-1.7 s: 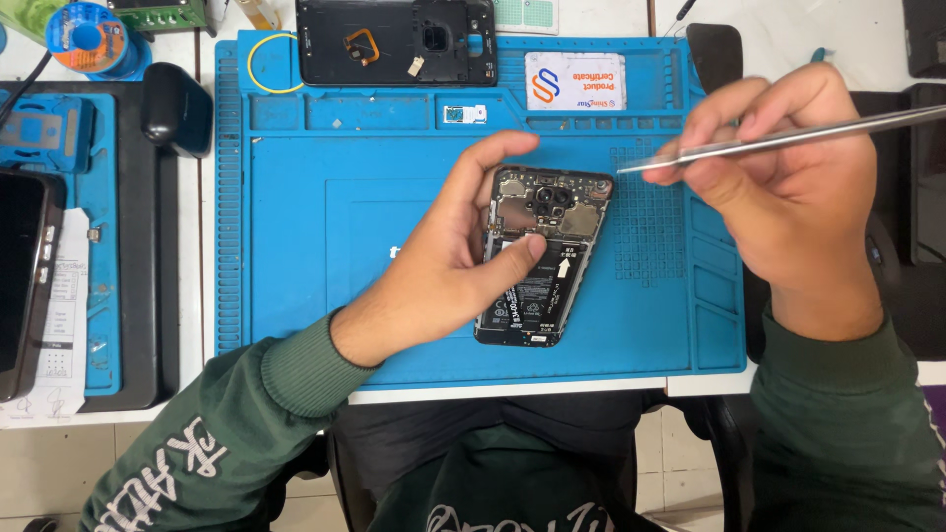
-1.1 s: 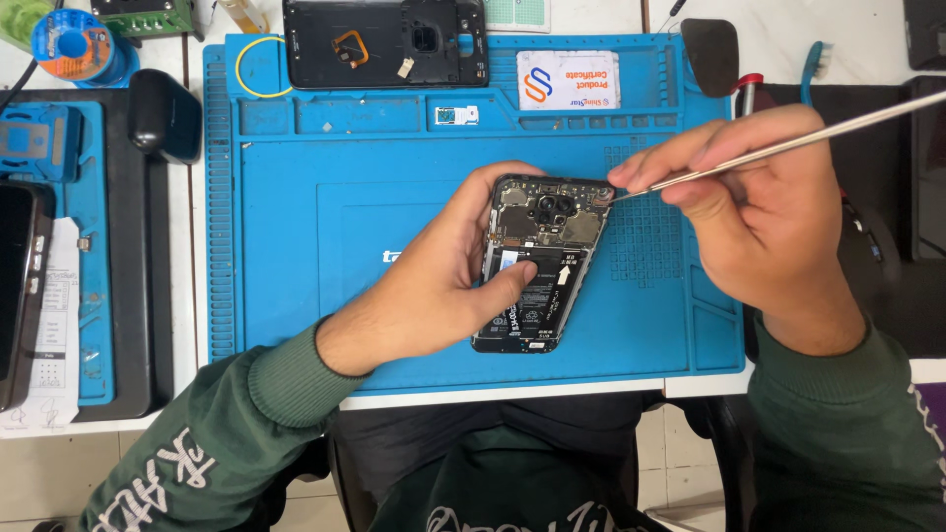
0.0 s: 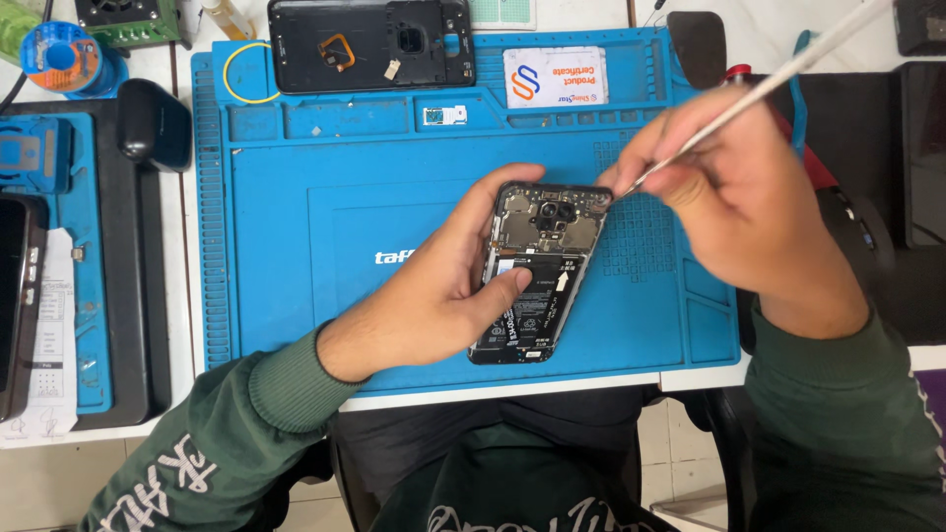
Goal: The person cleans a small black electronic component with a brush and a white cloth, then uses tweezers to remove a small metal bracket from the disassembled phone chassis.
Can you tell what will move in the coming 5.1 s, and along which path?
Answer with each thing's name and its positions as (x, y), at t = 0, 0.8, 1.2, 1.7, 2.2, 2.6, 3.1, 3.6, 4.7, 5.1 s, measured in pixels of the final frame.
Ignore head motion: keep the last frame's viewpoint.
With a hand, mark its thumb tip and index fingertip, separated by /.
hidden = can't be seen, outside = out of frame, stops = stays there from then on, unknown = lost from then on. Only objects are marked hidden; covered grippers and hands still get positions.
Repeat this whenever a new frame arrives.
opened phone chassis with battery: (535, 273) (527, 253) (536, 261) (522, 254) (522, 253) (522, 253) (520, 254) (526, 255) (549, 271) (551, 271)
long metal pry tool: (761, 92) (715, 112) (767, 140) (757, 200) (750, 202) (750, 210) (749, 241) (754, 170) (802, 234) (802, 237)
phone motherboard: (548, 219) (534, 197) (542, 214) (527, 202) (524, 198) (524, 199) (524, 199) (531, 205) (560, 238) (562, 236)
small black camera bracket: (554, 216) (537, 191) (545, 210) (528, 194) (525, 192) (526, 193) (524, 195) (532, 201) (561, 235) (563, 232)
left hand: (528, 281)/(548, 170) (512, 267)/(513, 131) (511, 274)/(532, 159) (507, 263)/(515, 145) (506, 261)/(510, 145) (507, 263)/(511, 145) (502, 261)/(513, 150) (505, 266)/(518, 154) (517, 291)/(545, 189) (520, 289)/(550, 186)
right hand: (650, 185)/(663, 157) (676, 169)/(640, 172) (688, 159)/(729, 134) (652, 212)/(696, 176) (628, 210)/(682, 176) (624, 202)/(672, 180) (623, 201)/(661, 187) (649, 184)/(702, 153) (675, 228)/(694, 206) (670, 219)/(700, 199)

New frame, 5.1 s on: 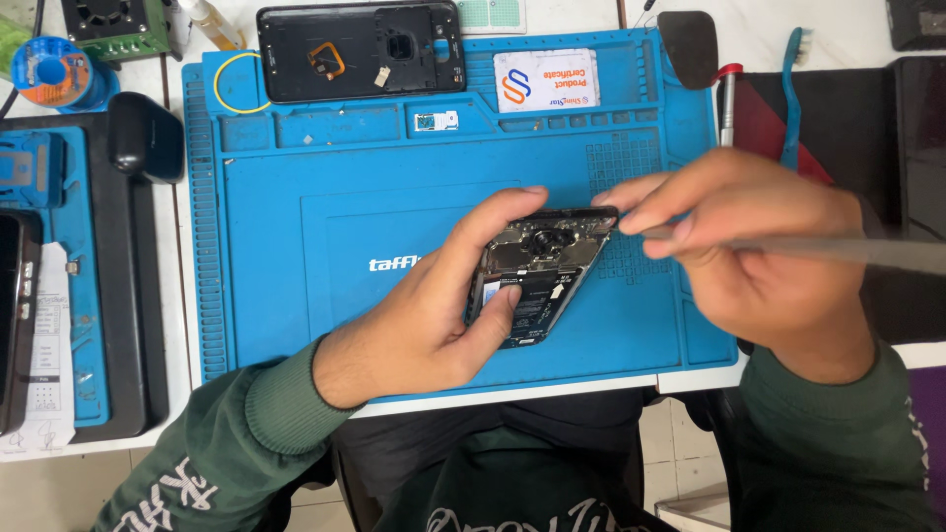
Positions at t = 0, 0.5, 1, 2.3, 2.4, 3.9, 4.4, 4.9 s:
opened phone chassis with battery: (540, 279) (538, 279) (532, 275) (520, 265) (517, 265) (508, 253) (495, 256) (465, 257)
long metal pry tool: (791, 245) (758, 109) (714, 110) (657, 177) (649, 187) (791, 159) (629, 399) (627, 290)
phone motherboard: (550, 244) (547, 242) (538, 234) (528, 209) (525, 208) (585, 157) (579, 234) (544, 141)
small black camera bracket: (551, 239) (547, 239) (540, 235) (513, 213) (510, 213) (577, 172) (611, 465) (611, 465)
left hand: (509, 297)/(537, 194) (507, 296)/(534, 191) (506, 286)/(529, 184) (501, 267)/(517, 185) (501, 267)/(516, 182) (499, 257)/(489, 148) (485, 243)/(481, 131) (448, 245)/(417, 150)
right hand: (658, 226)/(687, 207) (659, 189)/(692, 147) (640, 180)/(664, 149) (613, 195)/(603, 174) (609, 196)/(601, 169) (644, 171)/(657, 147) (615, 284)/(606, 293) (590, 196)/(582, 194)

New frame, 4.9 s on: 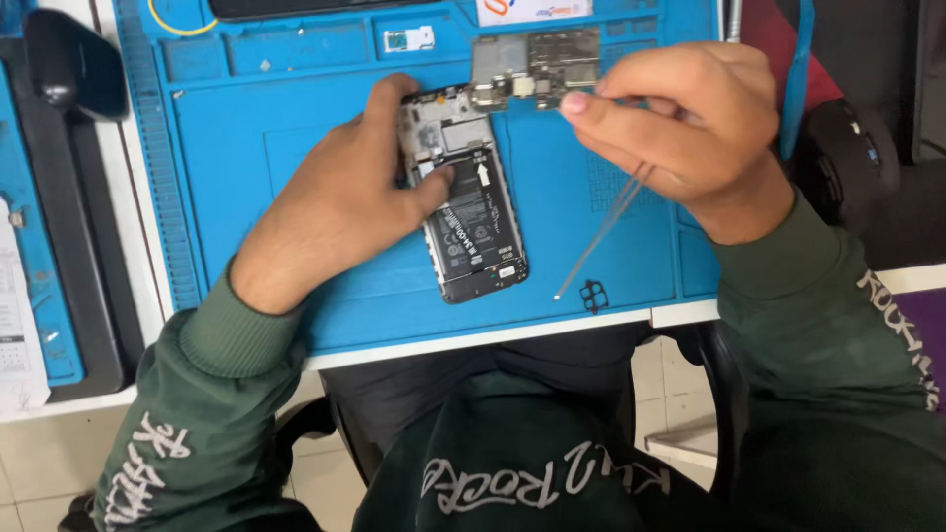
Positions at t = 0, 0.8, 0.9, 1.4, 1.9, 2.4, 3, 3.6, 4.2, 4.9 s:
opened phone chassis with battery: (463, 194) (489, 246) stops
long metal pry tool: (615, 213) (651, 100) (662, 91) (605, 326) (743, 105) (709, 164) (676, 163) (577, 225) (617, 241) (588, 236)
phone motherboard: (535, 68) (527, 182) (517, 173) (497, 158) (513, 142) (524, 159) (537, 168) stops
small black camera bracket: (593, 296) (593, 296) (593, 296) (597, 321) (611, 185) (603, 164) (550, 153) (535, 155) stops
left hand: (446, 184)/(417, 92) (515, 230)/(513, 138) (508, 220)/(501, 138) (492, 201)/(483, 125) (511, 194)/(493, 106) (518, 209)/(507, 121) (531, 215)/(524, 135) stops
right hand: (580, 125)/(571, 117) (579, 156)/(567, 150) (620, 137)/(595, 134) (621, 337)/(598, 304) (631, 177)/(637, 141) (614, 159)/(617, 152) (580, 158)/(585, 154) (546, 172)/(558, 154) (565, 180)/(571, 149) (551, 189)/(576, 156)

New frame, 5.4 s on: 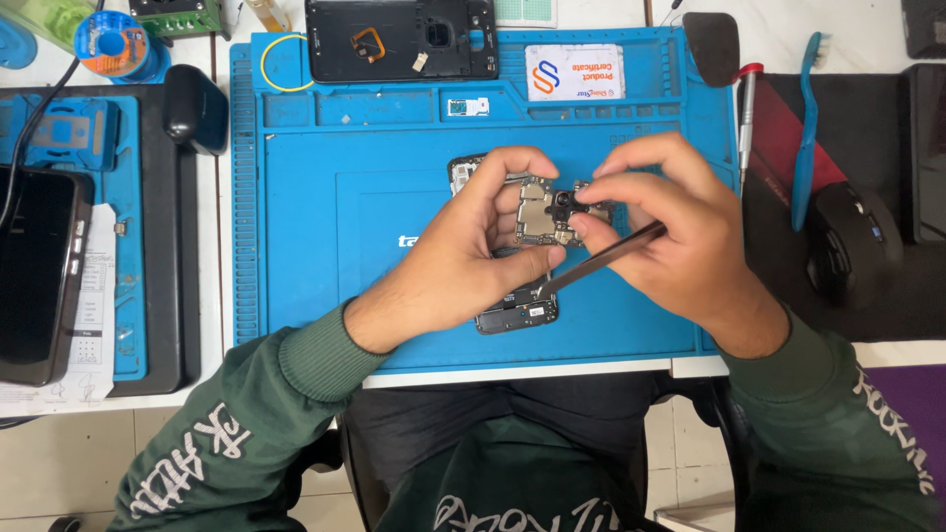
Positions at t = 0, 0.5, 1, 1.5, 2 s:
long metal pry tool: (600, 260) (681, 166) outside outside outside
phone motherboard: (560, 211) (553, 208) (535, 197) (537, 207) (522, 190)
small black camera bracket: (565, 207) (552, 202) (535, 188) (535, 197) (521, 181)
left hand: (559, 259)/(557, 180) (529, 200)/(538, 175) (509, 190)/(513, 161) (513, 200)/(515, 167) (497, 186)/(499, 152)
right hand: (578, 220)/(590, 193) (650, 153)/(639, 153) outside outside outside

